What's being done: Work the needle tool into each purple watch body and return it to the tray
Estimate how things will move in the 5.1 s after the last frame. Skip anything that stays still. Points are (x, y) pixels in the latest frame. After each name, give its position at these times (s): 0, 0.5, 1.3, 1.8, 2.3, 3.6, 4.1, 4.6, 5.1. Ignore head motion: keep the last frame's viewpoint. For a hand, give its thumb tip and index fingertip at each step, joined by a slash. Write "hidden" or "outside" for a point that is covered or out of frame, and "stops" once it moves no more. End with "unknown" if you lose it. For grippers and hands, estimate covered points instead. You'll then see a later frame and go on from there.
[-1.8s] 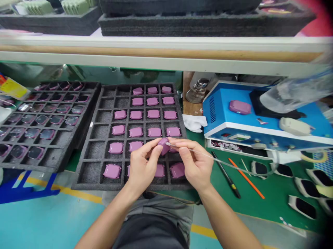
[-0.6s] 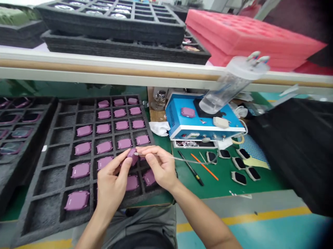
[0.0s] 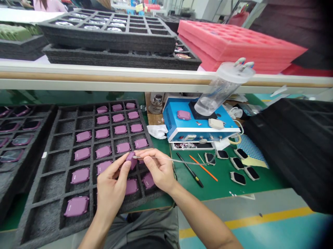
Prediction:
needle tool with clear tube: (144, 158) (144, 157) (144, 158) (144, 159) (143, 159) (146, 168) (145, 161) stops
purple watch body: (132, 160) (131, 160) (132, 160) (132, 161) (131, 161) (86, 127) stops
purple watch body: (10, 156) (10, 156) (10, 156) (10, 156) (10, 156) (22, 161) (125, 169) (130, 164) (129, 163)
left hand: (131, 160)/(130, 154) (131, 161)/(129, 154) (131, 161)/(129, 154) (131, 162)/(130, 154) (129, 162)/(129, 154) (15, 164)/(21, 158) (137, 167)/(138, 158) (137, 165)/(136, 155) (136, 166)/(135, 154)
right hand: (145, 157)/(139, 158) (145, 158)/(139, 158) (145, 158)/(139, 160) (144, 160)/(139, 160) (145, 158)/(139, 160) (145, 166)/(143, 166) (148, 160)/(144, 160) stops

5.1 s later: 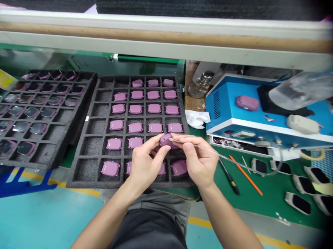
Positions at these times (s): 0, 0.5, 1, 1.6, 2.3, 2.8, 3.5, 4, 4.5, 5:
purple watch body: (166, 142) (167, 141) (168, 138) (166, 138) (164, 139) (164, 138) (155, 142) (136, 109) (120, 82) (120, 82)
purple watch body: (71, 101) (71, 101) (71, 101) (71, 101) (71, 101) (71, 101) (71, 101) (71, 101) (68, 103) (163, 142)
left hand: (169, 146)/(167, 134) (169, 146)/(167, 134) (169, 144)/(166, 131) (169, 143)/(164, 131) (169, 143)/(165, 132) (169, 143)/(165, 132) (155, 145)/(154, 132) unknown
right hand: (185, 143)/(179, 142) (185, 144)/(179, 142) (186, 140)/(178, 139) (185, 139)/(178, 138) (185, 139)/(177, 139) (185, 139)/(177, 139) (186, 143)/(177, 143) (180, 146)/(174, 145) (180, 148)/(175, 146) (186, 144)/(179, 143)

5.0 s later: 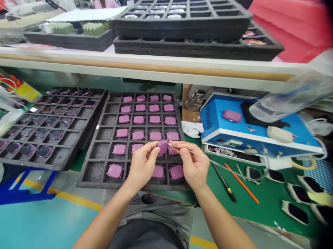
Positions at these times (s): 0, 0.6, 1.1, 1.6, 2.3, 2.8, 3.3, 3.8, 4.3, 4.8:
purple watch body: (163, 147) (165, 146) (165, 146) (166, 146) (165, 144) (165, 144) (165, 144) (165, 145) (162, 146) (95, 177)
left hand: (160, 148)/(164, 143) (162, 148)/(165, 142) (163, 148)/(167, 143) (163, 148)/(166, 142) (164, 146)/(164, 141) (164, 147)/(164, 142) (165, 146)/(164, 142) (164, 147)/(164, 142) (165, 150)/(165, 143) (93, 176)/(104, 171)

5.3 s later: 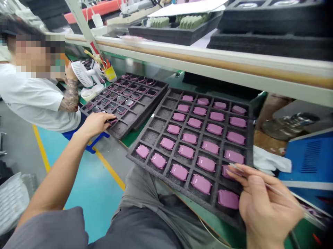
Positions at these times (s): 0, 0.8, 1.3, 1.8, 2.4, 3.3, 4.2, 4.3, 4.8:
needle tool with clear tube: (247, 176) (250, 168) (249, 167) (248, 167) (252, 167) (257, 165) stops
purple watch body: (111, 121) (222, 157) (223, 158) (223, 158) (224, 157) (220, 153) stops
left hand: (110, 120)/(112, 115) (225, 162)/(227, 151) (228, 163)/(230, 152) (226, 163)/(229, 151) (227, 162)/(229, 150) (228, 160)/(223, 147) (231, 161)/(224, 146) stops
right hand: (251, 173)/(245, 171) (252, 171)/(244, 166) (252, 169)/(247, 165) (252, 170)/(245, 166) (254, 169)/(246, 164) (255, 164)/(248, 160) (260, 164)/(246, 160) stops

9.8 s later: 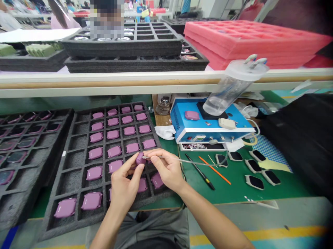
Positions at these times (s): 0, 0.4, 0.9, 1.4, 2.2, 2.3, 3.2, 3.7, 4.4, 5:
needle tool with clear tube: (153, 158) (153, 158) (153, 158) (153, 158) (152, 158) (153, 158) (153, 157) (153, 157) (153, 157) (160, 156)
right hand: (152, 156)/(146, 158) (151, 156)/(146, 159) (151, 156)/(146, 158) (152, 157)/(146, 159) (152, 157)/(146, 159) (151, 157)/(146, 158) (151, 156)/(146, 158) (151, 156)/(146, 158) (151, 156)/(146, 158) (155, 158)/(152, 148)

